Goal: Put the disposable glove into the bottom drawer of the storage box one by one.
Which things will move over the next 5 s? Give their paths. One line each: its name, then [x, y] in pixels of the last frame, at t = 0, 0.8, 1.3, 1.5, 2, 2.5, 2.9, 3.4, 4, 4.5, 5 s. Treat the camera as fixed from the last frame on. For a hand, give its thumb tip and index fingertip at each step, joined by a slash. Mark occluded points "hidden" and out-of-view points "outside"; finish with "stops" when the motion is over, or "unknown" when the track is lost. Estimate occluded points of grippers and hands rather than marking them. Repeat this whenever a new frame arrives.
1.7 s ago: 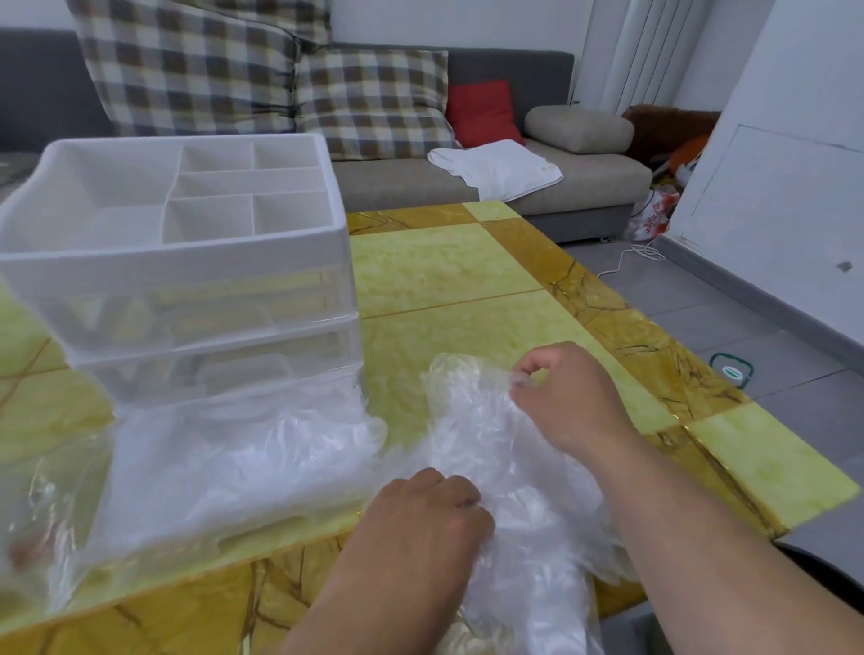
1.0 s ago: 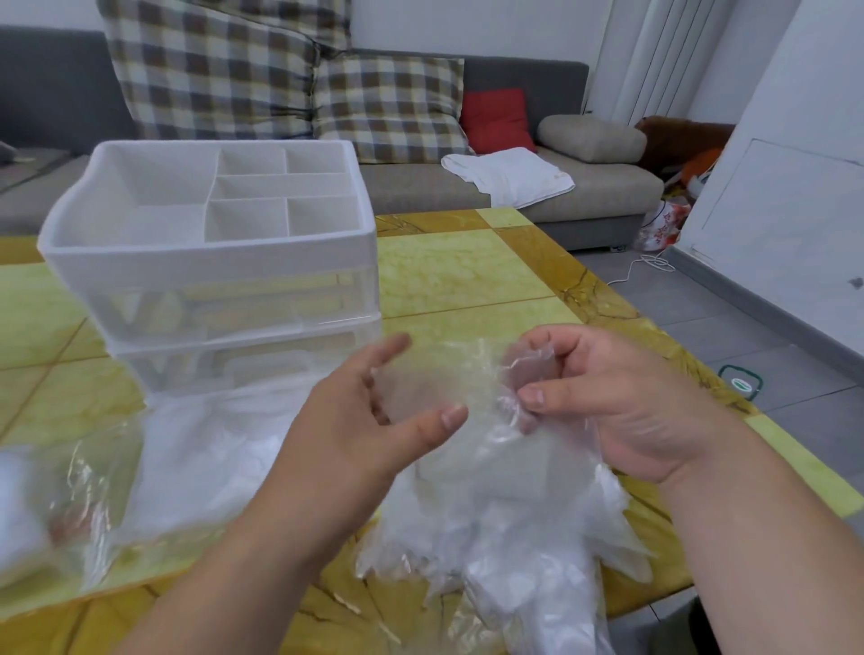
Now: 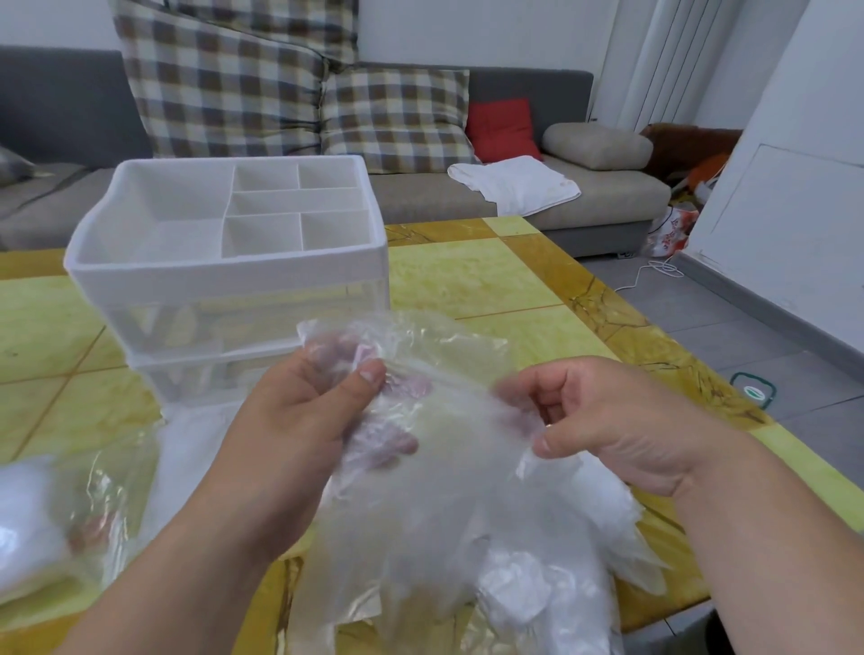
clear disposable plastic glove: [425, 466] [471, 459] [481, 454] [477, 465] [436, 495] [442, 477] [442, 486] [281, 480] [374, 524] [453, 509] [443, 473]
left hand: [385, 364]/[393, 365] [392, 417]/[405, 409] [391, 392]/[396, 405] [400, 465]/[403, 427] [412, 418]/[410, 421] [407, 403]/[402, 415] [399, 392]/[428, 412] [274, 340]/[287, 383] [375, 439]/[381, 472] [433, 431]/[475, 449] [397, 371]/[428, 386]
right hand: [530, 461]/[490, 405] [527, 345]/[515, 337] [536, 348]/[520, 345] [528, 351]/[515, 356] [501, 369]/[482, 383] [490, 362]/[487, 387] [487, 356]/[486, 385] [581, 412]/[574, 409] [557, 397]/[544, 401] [511, 390]/[510, 388] [506, 327]/[491, 338]

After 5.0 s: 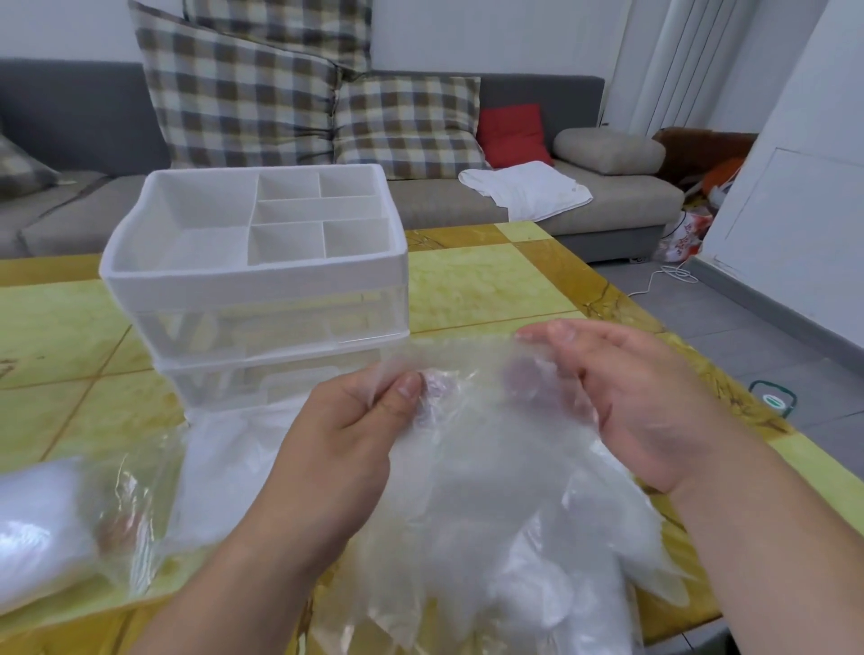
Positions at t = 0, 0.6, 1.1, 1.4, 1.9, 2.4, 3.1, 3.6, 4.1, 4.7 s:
clear disposable plastic glove: [466, 479] [458, 469] [444, 465] [448, 474] [430, 455] [427, 453] [426, 448] [424, 446] [437, 454] [439, 473]
left hand: [420, 377]/[450, 393] [409, 381]/[436, 371] [393, 379]/[408, 360] [401, 383]/[418, 362] [392, 362]/[406, 356] [378, 362]/[402, 352] [387, 362]/[392, 354] [384, 366]/[400, 355] [403, 366]/[376, 301] [413, 379]/[405, 384]
right hand: [529, 335]/[512, 346] [519, 367]/[506, 367] [529, 330]/[519, 374] [504, 378]/[502, 376] [511, 379]/[513, 373] [497, 381]/[497, 383] [504, 427]/[496, 389] [550, 410]/[500, 327] [504, 368]/[497, 363] [507, 370]/[501, 366]

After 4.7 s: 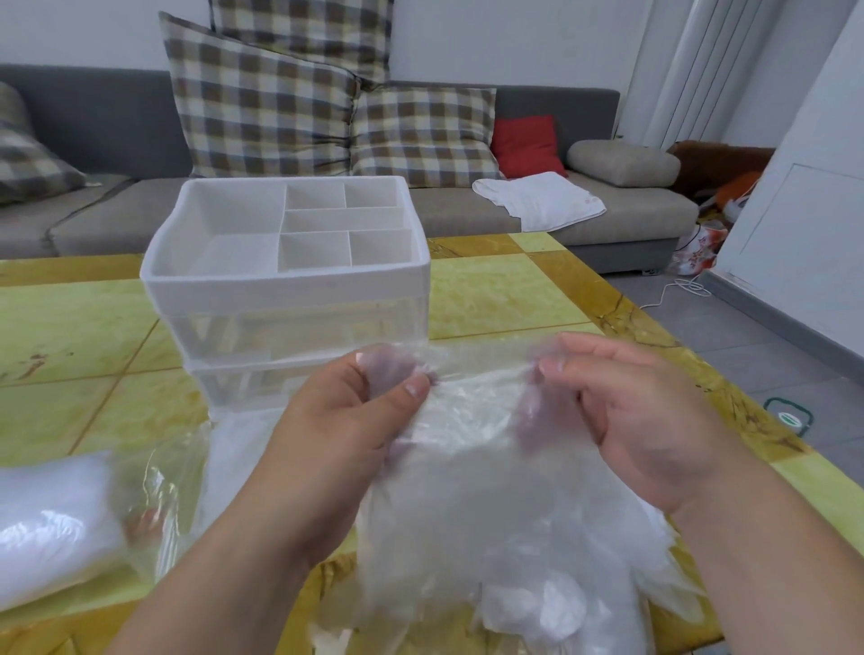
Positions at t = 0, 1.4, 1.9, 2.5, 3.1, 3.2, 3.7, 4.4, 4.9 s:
clear disposable plastic glove: [459, 479] [319, 420] [303, 447] [321, 461] [341, 465] [341, 466] [338, 470] [336, 469] [351, 477]
left hand: [436, 387]/[425, 391] [281, 411]/[276, 437] [253, 434]/[231, 458] [260, 463]/[308, 431] [311, 448]/[320, 450] [316, 454]/[325, 433] [303, 462]/[329, 419] [278, 455]/[297, 427] [316, 459]/[335, 429]
right hand: [527, 381]/[522, 377] [336, 424]/[323, 409] [357, 465]/[324, 431] [367, 467]/[330, 450] [379, 458]/[367, 436] [376, 460]/[364, 440] [380, 438]/[348, 432] [361, 474]/[317, 440] [365, 478]/[313, 444]

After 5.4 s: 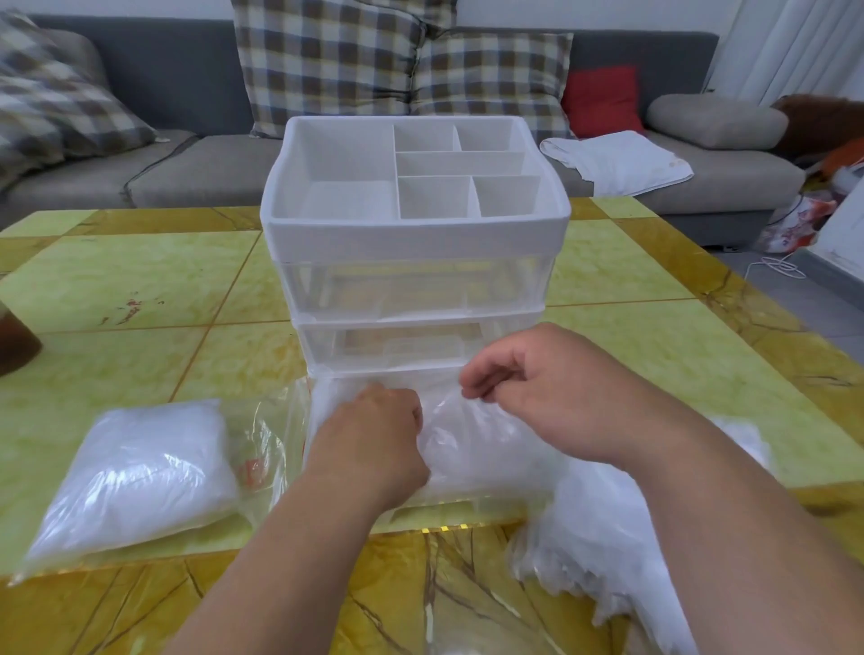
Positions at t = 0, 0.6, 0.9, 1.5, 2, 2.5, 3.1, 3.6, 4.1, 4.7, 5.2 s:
clear disposable plastic glove: [466, 439] [441, 439] [434, 436] hidden hidden hidden hidden hidden hidden hidden hidden
translucent white disposable plastic glove: hidden hidden hidden hidden [716, 533] [716, 533] [701, 511] [750, 533] [725, 553] [750, 500] [713, 490]
left hand: [419, 453]/[423, 424] [378, 425]/[411, 421] [370, 431]/[406, 418] [565, 410]/[606, 391] [686, 537]/[703, 495] [667, 614]/[674, 566] [690, 546]/[704, 494] [679, 516]/[669, 396] [621, 471]/[657, 474] [646, 410]/[638, 401] [617, 424]/[585, 424]
right hand: [492, 384]/[450, 381] [499, 414]/[469, 414] [496, 444]/[483, 449] [738, 407]/[722, 409] [776, 445]/[768, 442] [777, 417]/[751, 391] [737, 440]/[714, 432] [730, 454]/[725, 466] [794, 574]/[697, 479] outside/[820, 230] [729, 361]/[691, 353]

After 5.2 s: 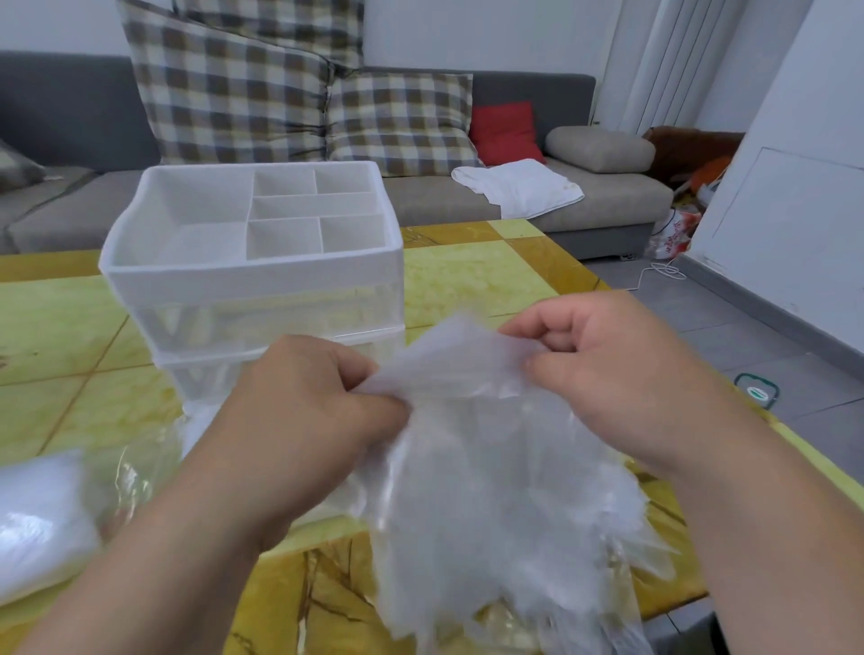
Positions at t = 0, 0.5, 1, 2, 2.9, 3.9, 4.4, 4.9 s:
translucent white disposable plastic glove: [470, 466] [452, 501] [430, 520] [372, 528] [305, 415] [311, 434] [314, 446] [307, 454]
left hand: [409, 423]/[403, 426] [396, 446]/[396, 444] [383, 470]/[388, 465] [360, 448]/[322, 489] [239, 380]/[225, 431] [273, 402]/[275, 403] [250, 463]/[294, 419] [255, 457]/[289, 430]
right hand: [518, 360]/[483, 357] [461, 402]/[442, 383] [488, 471]/[454, 433] [399, 456]/[400, 454] [329, 420]/[319, 424] [336, 460]/[304, 436] [368, 429]/[336, 422] [350, 442]/[329, 429]

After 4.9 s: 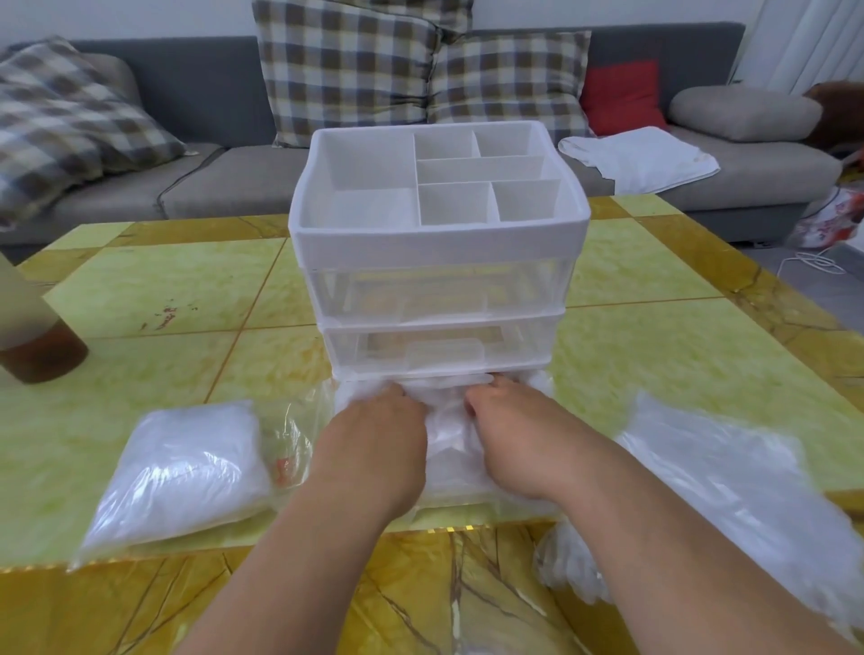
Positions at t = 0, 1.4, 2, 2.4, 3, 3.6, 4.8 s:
translucent white disposable plastic glove: [452, 432] [477, 438] [470, 431] [473, 435] [451, 433] [460, 431] [451, 433]
left hand: [399, 428]/[426, 404] [424, 449]/[456, 400] [466, 463]/[453, 404] [471, 471]/[456, 415] [457, 446]/[442, 446] [474, 470]/[455, 421] [471, 463]/[456, 422]
right hand: [493, 426]/[468, 409] [517, 401]/[475, 396] [524, 445]/[490, 458] [494, 405]/[522, 446] [477, 424]/[484, 443] [493, 430]/[484, 412] [463, 440]/[433, 419]

